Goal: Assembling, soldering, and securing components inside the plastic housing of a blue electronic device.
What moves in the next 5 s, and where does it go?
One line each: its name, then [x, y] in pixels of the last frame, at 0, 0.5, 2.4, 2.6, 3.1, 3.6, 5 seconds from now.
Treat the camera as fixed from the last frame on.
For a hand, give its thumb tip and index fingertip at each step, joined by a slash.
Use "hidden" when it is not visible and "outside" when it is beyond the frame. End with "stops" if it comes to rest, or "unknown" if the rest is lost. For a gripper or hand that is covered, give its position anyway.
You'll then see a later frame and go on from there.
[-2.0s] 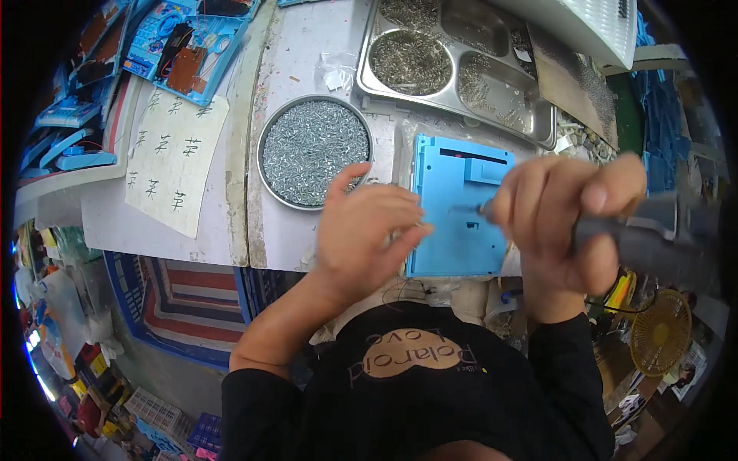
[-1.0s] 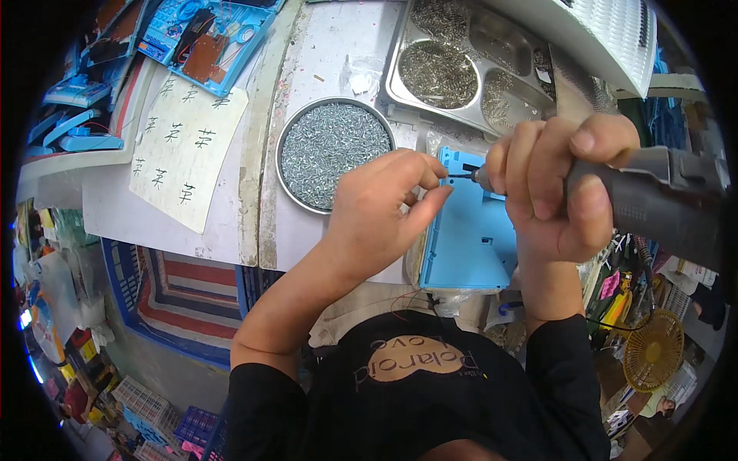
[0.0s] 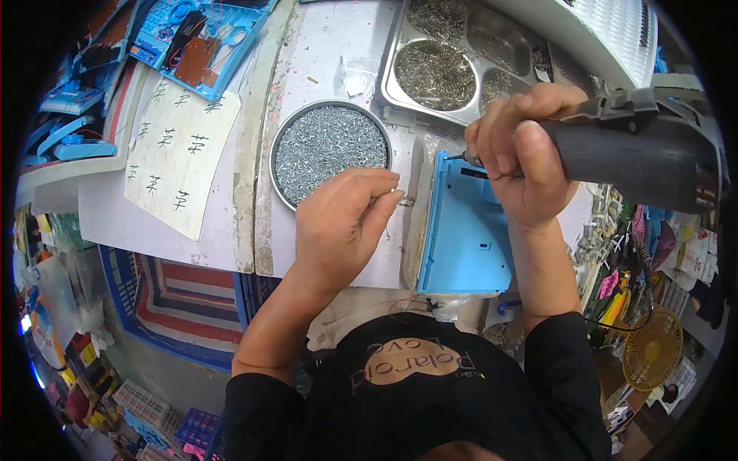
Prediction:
grey electric screwdriver: [611, 152] [616, 187] [558, 390] [564, 397] [535, 400] [655, 331] [654, 333]
left hand: [397, 197]/[390, 188] [401, 205]/[404, 194] [415, 267]/[419, 261] [421, 270]/[425, 267] [369, 270]/[393, 227] [476, 256]/[496, 235] [492, 193]/[499, 159]
right hand: [512, 129]/[519, 103] [524, 158]/[535, 145] [501, 365]/[508, 292] [521, 378]/[526, 302] [431, 345]/[454, 324] [620, 296]/[636, 262] [644, 312]/[654, 281]

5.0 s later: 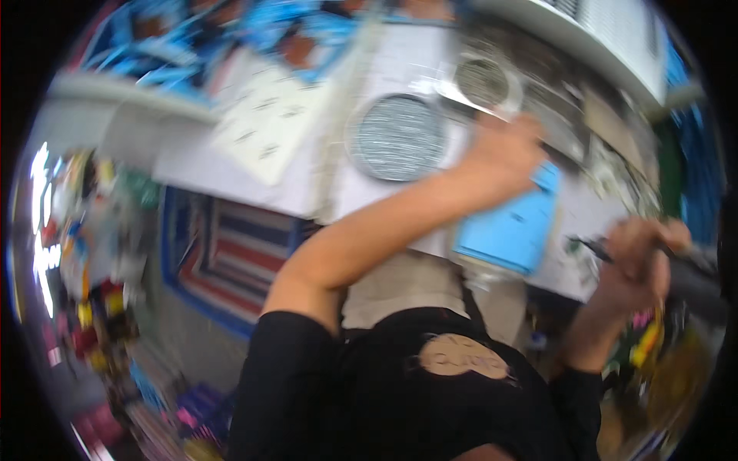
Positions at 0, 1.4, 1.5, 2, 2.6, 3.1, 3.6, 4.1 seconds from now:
grey electric screwdriver: [671, 272] [688, 194] [691, 200] [671, 144] [611, 69] stops
closed blue plastic device housing: [507, 213] [297, 265] stops
open blue housing with brown circuit board: [303, 47] [303, 47] [303, 47] [303, 46] [504, 174] [504, 206] [506, 206] [500, 211]
blue crate with striped liner: [231, 259] [254, 270] [260, 268] [246, 262] stops
left hand: [526, 185]/[530, 154] [338, 309]/[331, 302] [340, 320]/[336, 313] [317, 107]/[310, 107] [428, 245]/[446, 232] [448, 262]/[463, 253] [504, 276]/[522, 258] [431, 266]/[427, 262]
right hand: [661, 267]/[665, 232] [664, 187]/[660, 161] [663, 190]/[659, 166] [638, 151]/[644, 112] [563, 157]/[517, 147] [535, 204]/[543, 193] [513, 326]/[503, 315] [469, 267]/[471, 242]

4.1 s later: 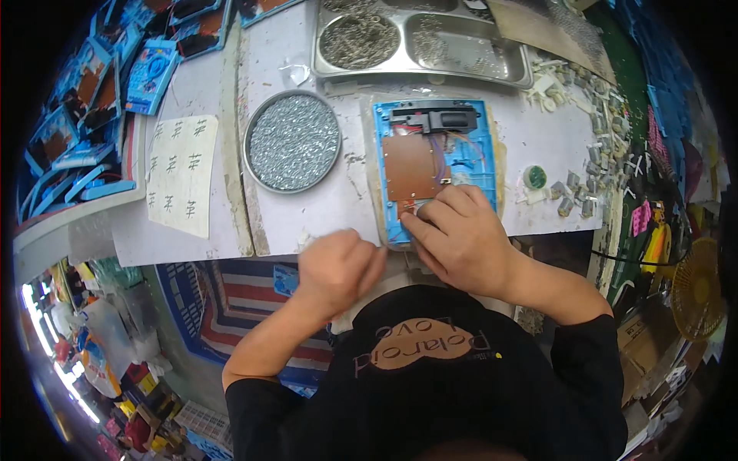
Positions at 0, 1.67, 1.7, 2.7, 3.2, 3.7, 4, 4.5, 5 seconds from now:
white plastic latch piece: hidden hidden hidden [557, 88] [584, 144] [544, 165] [482, 196] [521, 271] [566, 221]
small metal coil spring: hidden hidden hidden hidden hidden hidden [460, 200] [497, 271] hidden
left hand: [381, 255]/[374, 253] [393, 250]/[395, 235] [393, 250]/[395, 234] [447, 86]/[439, 77] [473, 65]/[477, 64] [491, 116]/[497, 104] [451, 203]/[465, 198] [483, 265]/[487, 271] [468, 182]/[471, 170]
right hand: [420, 244]/[409, 219] [471, 218]/[470, 205] [470, 219]/[469, 205] [559, 93]/[557, 81] [583, 150]/[587, 132] [556, 169]/[556, 160] [510, 204]/[506, 193] [525, 275]/[516, 248] [564, 245]/[544, 208]

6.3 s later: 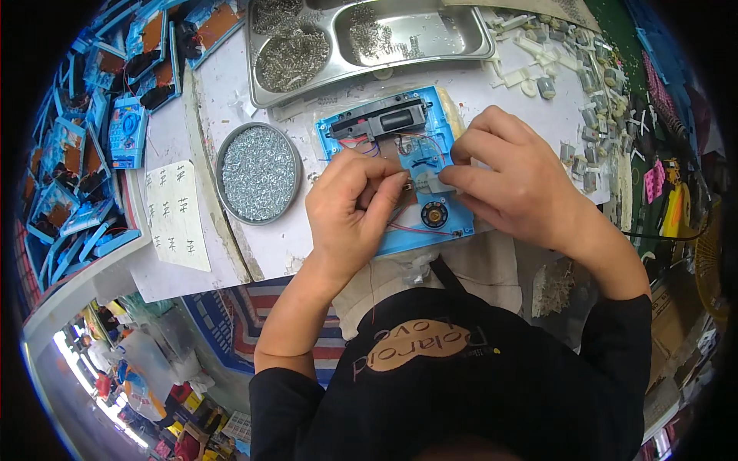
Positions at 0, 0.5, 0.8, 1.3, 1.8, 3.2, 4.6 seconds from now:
small silver motor: hidden hidden hidden [517, 167] [473, 259] [507, 250] [590, 190]
left hand: [399, 178]/[394, 173] [401, 180]/[395, 176] [401, 200]/[401, 194] [487, 207]/[479, 178] [465, 258]/[464, 245] [483, 255]/[489, 226] outside
right hand: [469, 194]/[454, 176] [448, 195]/[435, 175] [558, 103]/[560, 93] [524, 186]/[533, 163] [627, 288]/[655, 281] [502, 274]/[510, 238] [574, 205]/[591, 170]

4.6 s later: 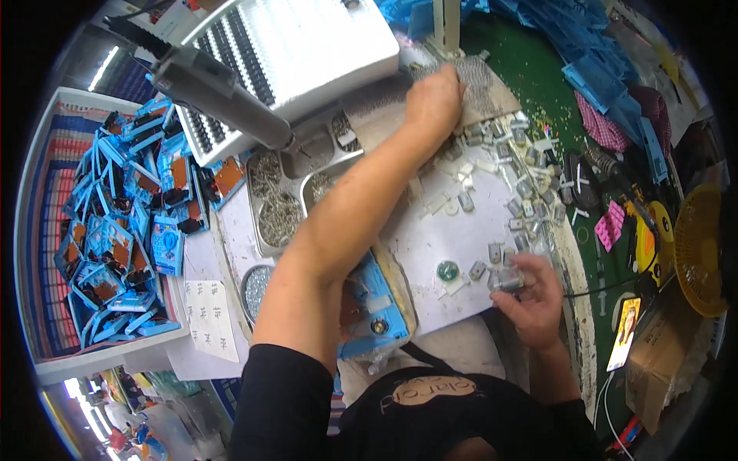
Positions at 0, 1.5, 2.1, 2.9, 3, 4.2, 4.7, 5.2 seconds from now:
small silver motor: [509, 280] [394, 326] [389, 341] [392, 342] [391, 342] [386, 277] stops
left hand: [465, 88]/[451, 85] [387, 342]/[369, 328] [379, 345]/[368, 340] [381, 349]/[368, 342] [374, 347]/[360, 339] [356, 312]/[350, 303] stops
right hand: [494, 298]/[507, 264] [396, 343]/[379, 309] [394, 353]/[379, 331] [399, 348]/[385, 337] [401, 346]/[387, 335] [397, 282]/[385, 270] stops

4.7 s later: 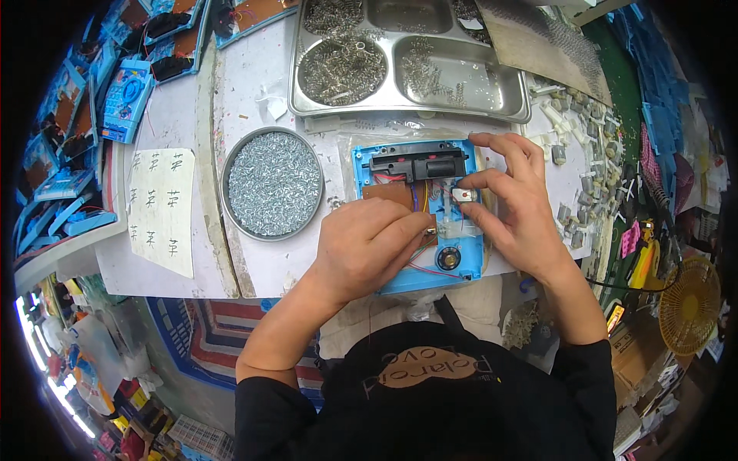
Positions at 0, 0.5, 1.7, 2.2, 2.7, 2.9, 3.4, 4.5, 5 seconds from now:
small silver motor: [464, 196] [463, 195] [444, 197] [455, 196] [465, 196] stops
black soldering iron: hidden hidden hidden hidden hidden hidden [669, 278] [548, 256] [551, 258]
left hand: [415, 229]/[427, 218] [418, 236]/[427, 220] [388, 207]/[391, 196] [436, 196]/[447, 182] [437, 195]/[446, 186] [431, 191]/[430, 189] [438, 195]/[443, 191] [441, 196]/[448, 188] [444, 197]/[449, 189]
right hand: [472, 207]/[472, 188] [473, 209]/[470, 189] [446, 201]/[450, 193] [454, 198]/[467, 192] [611, 248]/[617, 248] [644, 266]/[644, 253] [670, 271]/[670, 258] [521, 246]/[535, 231] [528, 247]/[543, 231]

